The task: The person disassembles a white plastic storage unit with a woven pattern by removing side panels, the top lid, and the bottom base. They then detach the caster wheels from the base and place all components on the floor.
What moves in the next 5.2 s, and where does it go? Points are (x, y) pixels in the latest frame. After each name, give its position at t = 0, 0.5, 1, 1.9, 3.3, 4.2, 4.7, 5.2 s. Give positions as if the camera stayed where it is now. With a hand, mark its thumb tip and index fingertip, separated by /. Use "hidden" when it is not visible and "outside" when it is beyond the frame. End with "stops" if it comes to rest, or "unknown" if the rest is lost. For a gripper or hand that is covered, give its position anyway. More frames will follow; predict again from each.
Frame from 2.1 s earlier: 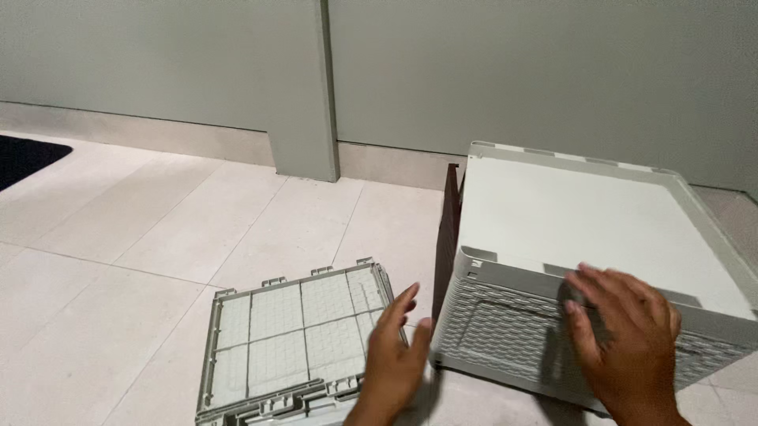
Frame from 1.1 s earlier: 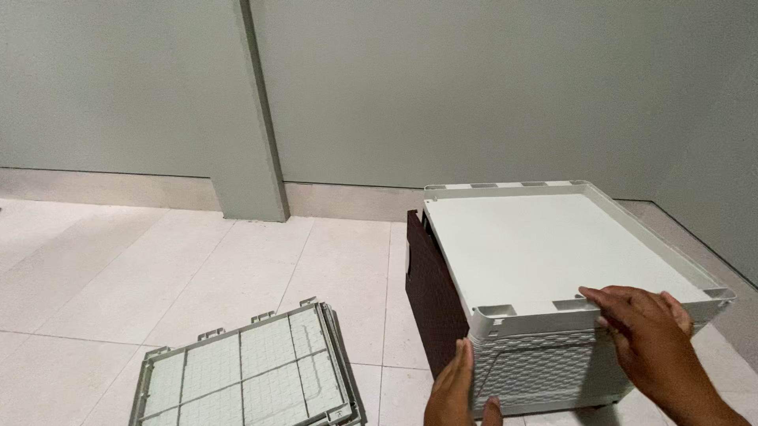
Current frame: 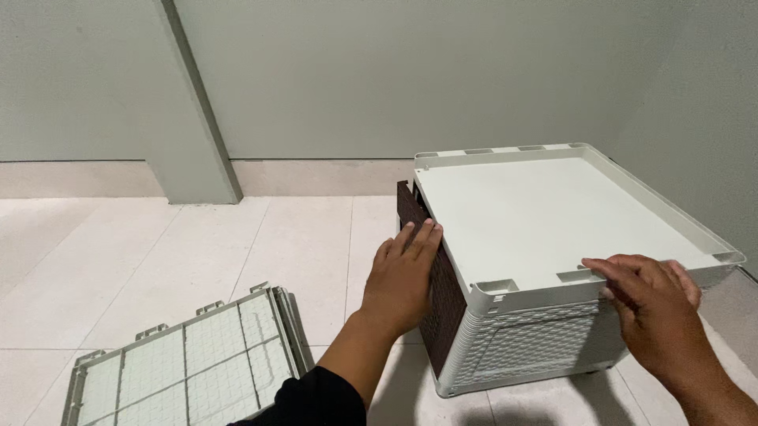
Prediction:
white plastic storage unit with woven sides: (554, 266) (554, 265) (556, 265) (559, 271) (535, 264) (518, 263) (529, 262) (496, 266)
dark brown woven door panel: (436, 282) (427, 278) (394, 296) (361, 335) (353, 334) (346, 332) (346, 325) (306, 276)
left hand: (416, 283)/(438, 226) (423, 284)/(439, 227) (428, 287)/(412, 249) (494, 327)/(454, 299) (492, 319)/(455, 306) (487, 322)/(450, 305) (475, 333)/(439, 298) (389, 294)/(396, 280)
right hand: (608, 295)/(586, 269) (608, 296)/(583, 268) (608, 292)/(585, 267) (521, 324)/(499, 277) (485, 324)/(484, 282) (488, 317)/(468, 275) (488, 319)/(475, 281) (468, 337)/(467, 313)

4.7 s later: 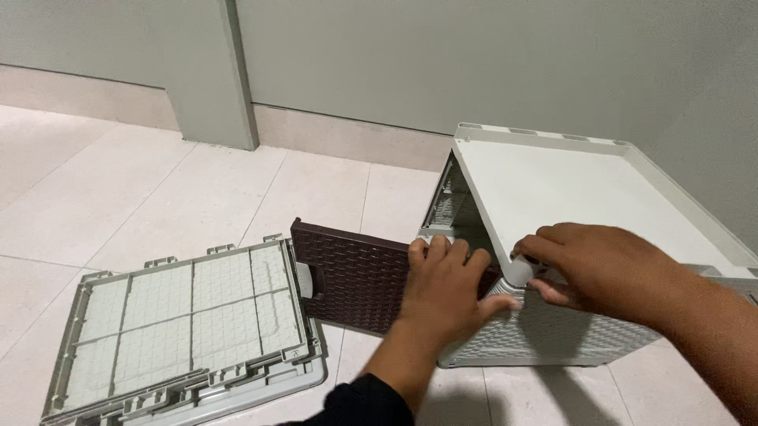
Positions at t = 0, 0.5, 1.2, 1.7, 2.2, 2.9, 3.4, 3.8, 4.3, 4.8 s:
white plastic storage unit with woven sides: (580, 246) (540, 246) (540, 246) (540, 246) (540, 246) (540, 246) (540, 246) (603, 263) (540, 240) (527, 239)
dark brown woven door panel: (381, 280) (352, 223) (254, 308) (202, 304) (200, 317) (210, 317) stops
left hand: (517, 307)/(479, 268) (438, 255)/(447, 241) (185, 403)/(194, 358) (132, 390)/(124, 375) (122, 392)/(113, 376) (144, 364)/(128, 340) (466, 328)/(456, 277) (538, 297)/(496, 255) (434, 242)/(424, 226) (424, 229)/(414, 216)
right hand: (535, 295)/(524, 256) (519, 308)/(522, 284) (350, 321)/(356, 323) (274, 335)/(304, 315) (281, 343)/(291, 332) (358, 348)/(353, 334) outside outside (714, 310)/(711, 277) (682, 315)/(667, 274)

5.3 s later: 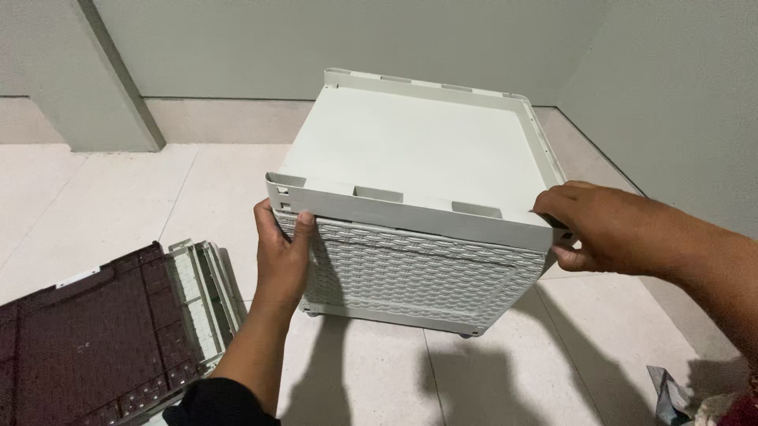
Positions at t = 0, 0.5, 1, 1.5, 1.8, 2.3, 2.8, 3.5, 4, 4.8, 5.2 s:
white plastic storage unit with woven sides: (417, 204) (416, 204) (413, 202) (415, 203) (418, 205) (401, 201) (403, 205) (405, 207) (407, 206) stops
left hand: (309, 211)/(290, 200) (307, 210)/(289, 202) (309, 212)/(281, 198) (308, 209)/(283, 199) (309, 210)/(279, 193) (283, 187)/(247, 170) (458, 293)/(449, 252) (448, 281)/(469, 259) (456, 294)/(474, 261) (443, 304)/(437, 248) (423, 272)/(377, 217)
right hand: (555, 258)/(545, 225) (563, 260)/(555, 229) (558, 265)/(547, 235) (570, 261)/(563, 242) (578, 263)/(560, 235) (518, 267)/(517, 228) (524, 274)/(524, 239) (532, 281)/(530, 247) (541, 276)/(539, 244) (539, 258)/(546, 206) (530, 253)/(542, 215)

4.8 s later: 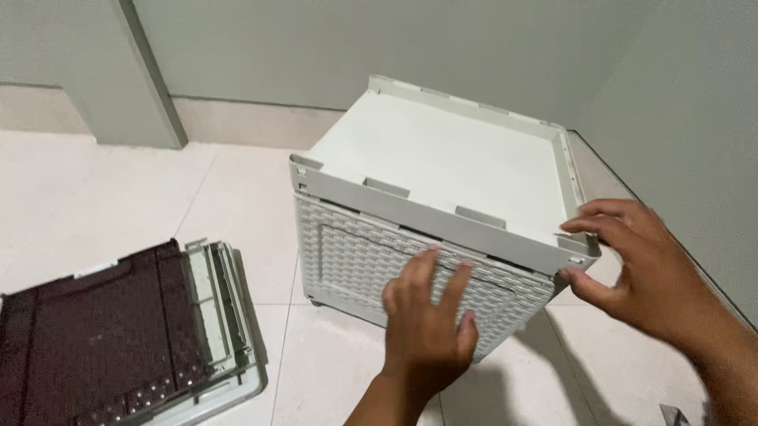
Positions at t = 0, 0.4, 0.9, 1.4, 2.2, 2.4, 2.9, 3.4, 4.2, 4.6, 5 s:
white plastic storage unit with woven sides: (438, 215) (436, 215) (413, 198) (411, 203) (416, 213) (431, 213) (423, 212) (381, 205) (382, 206) (356, 186) (323, 183)
left hand: (464, 315)/(463, 261) (445, 283)/(404, 228) (391, 251)/(345, 195) (380, 272)/(339, 237) (412, 336)/(406, 325) (387, 325)/(373, 315) (354, 299)/(294, 261) (300, 222)/(242, 209) (326, 273)/(308, 251) (313, 279)/(284, 254) (298, 266)/(271, 247)
right hand: (558, 277)/(567, 228) (549, 272)/(562, 237) (485, 266)/(497, 235) (586, 208)/(591, 201) (564, 168)/(567, 154) (569, 196)/(582, 171) (527, 227)/(523, 235) (433, 293)/(450, 249) (383, 282)/(378, 245) (301, 251)/(310, 215) (302, 228)/(272, 170)

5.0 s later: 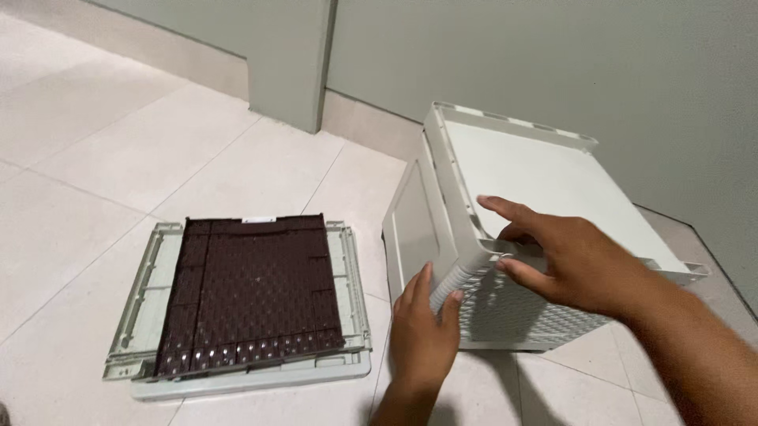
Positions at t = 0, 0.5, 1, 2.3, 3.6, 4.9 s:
white plastic storage unit with woven sides: (515, 231) (501, 232) (492, 236) (488, 233) (547, 246) (588, 251)
left hand: (458, 295)/(425, 266) (470, 297)/(447, 250) (471, 297)/(444, 250) (480, 291)/(451, 251) (448, 256)/(421, 224) (713, 342)/(702, 306)
right hand: (495, 267)/(476, 205) (487, 288)/(465, 255) (478, 301)/(467, 272) (499, 297)/(475, 263) (685, 333)/(682, 302) (689, 335)/(677, 324)

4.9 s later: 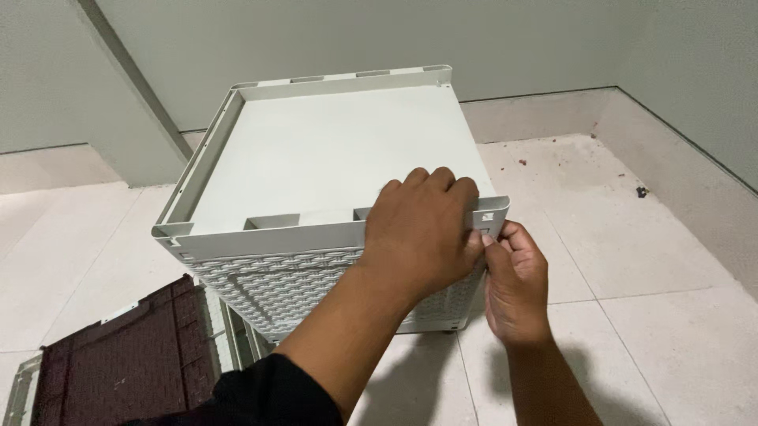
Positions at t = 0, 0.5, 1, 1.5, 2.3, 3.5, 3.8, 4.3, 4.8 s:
white plastic storage unit with woven sides: (338, 204) (343, 201) (344, 199) (340, 185) (341, 186) (339, 187) (338, 185) (344, 203) (332, 209)
left hand: (474, 242)/(460, 207) (479, 248)/(462, 212) (474, 248)/(503, 207) (473, 258)/(481, 232) (458, 271)/(477, 234) (453, 267)/(474, 241) (447, 264)/(476, 241) (462, 256)/(490, 219) (422, 287)/(494, 268)
right hand: (487, 236)/(480, 228) (488, 235)/(483, 230) (487, 246)/(482, 233) (480, 245)/(475, 239) (466, 250)/(465, 235) (468, 260)/(470, 245) (468, 265)/(467, 247) (490, 247)/(492, 204) (468, 255)/(467, 222)

